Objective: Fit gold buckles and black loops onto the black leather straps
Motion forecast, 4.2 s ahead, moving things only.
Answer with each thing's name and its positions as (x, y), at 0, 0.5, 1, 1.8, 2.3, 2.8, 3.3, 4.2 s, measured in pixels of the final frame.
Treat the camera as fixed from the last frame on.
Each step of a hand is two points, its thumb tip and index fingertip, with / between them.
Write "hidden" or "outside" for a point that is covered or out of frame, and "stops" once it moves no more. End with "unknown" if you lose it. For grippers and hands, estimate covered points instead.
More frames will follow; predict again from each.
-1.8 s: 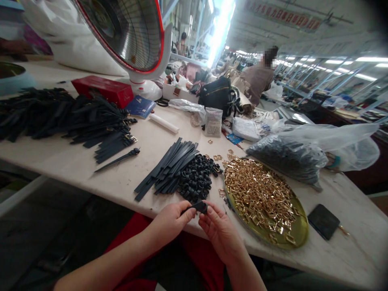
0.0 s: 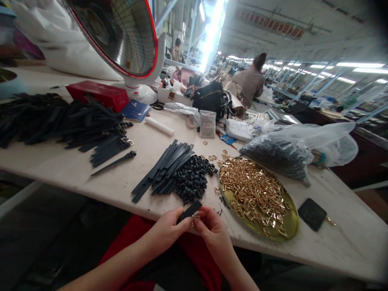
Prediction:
black leather strap: (189, 212) (190, 221) (189, 230) (185, 218) (189, 205) (186, 220) (187, 226) (185, 245)
gold buckle: (196, 217) (186, 220) (185, 226) hidden hidden hidden (186, 221) hidden
small black loop: hidden hidden hidden hidden (203, 194) (193, 216) (191, 225) hidden
left hand: (193, 217)/(192, 222) (188, 224)/(187, 228) (189, 229)/(184, 239) (188, 215)/(184, 224) (189, 204)/(187, 212) (193, 222)/(191, 232) (190, 223)/(187, 215) (186, 250)/(189, 241)
right hand: (195, 219)/(197, 209) (190, 221)/(190, 220) (190, 230)/(192, 234) (210, 191)/(208, 194) (204, 194)/(203, 195) (193, 216)/(197, 214) (197, 218)/(192, 220) (191, 242)/(189, 243)

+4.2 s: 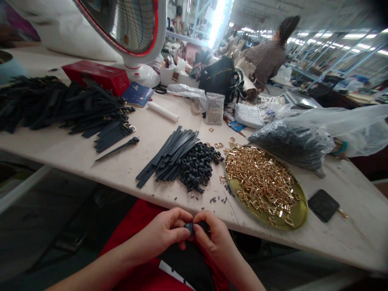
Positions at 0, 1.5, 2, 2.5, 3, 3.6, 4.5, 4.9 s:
black leather strap: (189, 230) (119, 155) stops
black leather strap: hidden hidden hidden (173, 207) (179, 211) (173, 193) (174, 224) (189, 214)
small black loop: hidden hidden hidden hidden (213, 177) (197, 223) (206, 211) (202, 210)
left hand: (190, 235)/(194, 226) (154, 148)/(153, 148) (157, 154)/(159, 153) (190, 191)/(194, 191) (192, 199)/(198, 193) (164, 178)/(163, 168) (187, 211)/(191, 221) (189, 218)/(186, 227)
right hand: (195, 227)/(194, 228) (187, 199)/(187, 187) (195, 199)/(192, 191) (218, 165)/(215, 165) (212, 176)/(214, 173) (192, 229)/(196, 229) (208, 208)/(208, 212) (203, 211)/(201, 208)

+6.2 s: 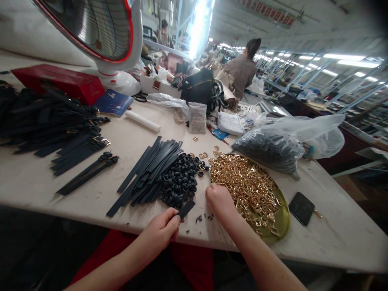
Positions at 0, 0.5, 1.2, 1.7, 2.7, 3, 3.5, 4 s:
black leather strap: (184, 212) (175, 242) (175, 257) (175, 244) (165, 235) (169, 250) (181, 242) (171, 280)
gold buckle: (202, 206) (192, 223) (170, 245) (171, 239) hidden hidden (179, 239) (189, 255)
small black loop: hidden hidden hidden hidden (189, 212) (183, 233) (184, 238) (183, 261)
left hand: (180, 217)/(179, 226) (175, 235)/(174, 245) (175, 255)/(172, 262) (174, 243)/(171, 256) (170, 230)/(168, 239) (181, 238)/(177, 249) (179, 240)/(180, 227) (179, 266)/(173, 265)
right hand: (211, 195)/(208, 198) (191, 222)/(192, 226) (178, 252)/(181, 247) (179, 242)/(179, 246) (191, 211)/(190, 215) (186, 232)/(186, 226) (191, 228)/(183, 233) (184, 260)/(184, 266)

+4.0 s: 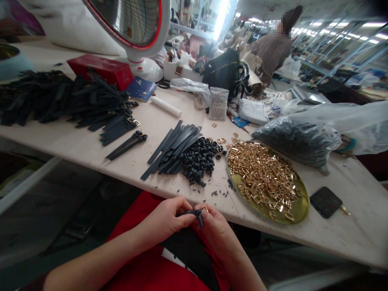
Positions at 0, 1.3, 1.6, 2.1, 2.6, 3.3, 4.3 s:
black leather strap: (193, 214) (190, 230) (188, 228) (130, 152) (126, 134) (128, 130) (128, 130)
black leather strap: hidden hidden hidden hidden hidden (171, 190) (200, 195)
gold buckle: (204, 210) (205, 230) (202, 234) (148, 142) hidden hidden hidden
left hand: (197, 216)/(191, 216) (191, 235)/(192, 233) (188, 234)/(188, 246) (144, 148)/(141, 150) (159, 134)/(156, 133) (190, 171)/(188, 173) (197, 195)/(191, 204)
right hand: (201, 211)/(200, 218) (197, 227)/(192, 226) (193, 231)/(188, 221) (190, 197)/(195, 180) unknown

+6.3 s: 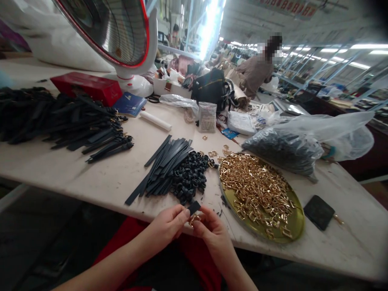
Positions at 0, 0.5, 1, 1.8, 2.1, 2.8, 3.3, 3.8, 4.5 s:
black leather strap: (192, 210) (183, 226) (180, 233) (189, 228) (190, 230) (188, 239) (189, 234) (189, 218) (188, 225)
gold buckle: (195, 219) (193, 219) (184, 228) (184, 228) (183, 235) (182, 243) (184, 229) (184, 221) (182, 224)
left hand: (191, 213)/(187, 224) (183, 228)/(181, 239) (183, 234)/(184, 243) (189, 234)/(182, 243) (190, 234)/(181, 245) (186, 243)/(177, 248) (190, 238)/(178, 238) (190, 223)/(181, 231) (189, 228)/(188, 229)
right hand: (196, 220)/(197, 206) (195, 218)/(194, 211) (189, 228)/(185, 228) (189, 230)/(191, 232) (194, 228)/(191, 239) (186, 247)/(185, 242) (190, 238)/(188, 242) (193, 218)/(191, 226) (201, 211)/(196, 217)

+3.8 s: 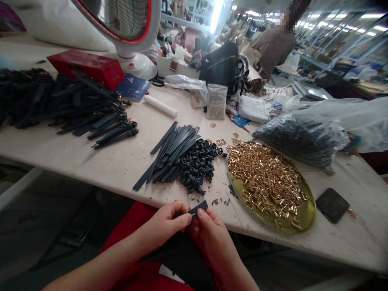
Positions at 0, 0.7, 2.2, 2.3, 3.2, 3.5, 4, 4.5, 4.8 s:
black leather strap: (194, 211) (193, 218) (198, 225) (197, 223) (191, 227) (191, 249) (188, 256) (185, 227) (188, 221)
gold buckle: (189, 214) (187, 217) (191, 222) (192, 220) (209, 225) (211, 247) hidden hidden hidden
small black loop: hidden (206, 214) (194, 226) (196, 224) hidden hidden hidden hidden hidden
left hand: (195, 217)/(186, 224) (194, 222)/(193, 222) (190, 230)/(196, 223) (191, 225)/(194, 220) (190, 237)/(198, 231) (191, 261)/(198, 248) (187, 263)/(185, 276) (183, 233)/(183, 242) (187, 225)/(185, 237)
right hand: (199, 211)/(195, 219) (207, 205)/(201, 210) (201, 228)/(199, 222) (208, 221)/(199, 221) (200, 224)/(200, 221) (199, 247)/(198, 248) (201, 258)/(196, 257) (194, 231)/(192, 231) (197, 225)/(192, 223)

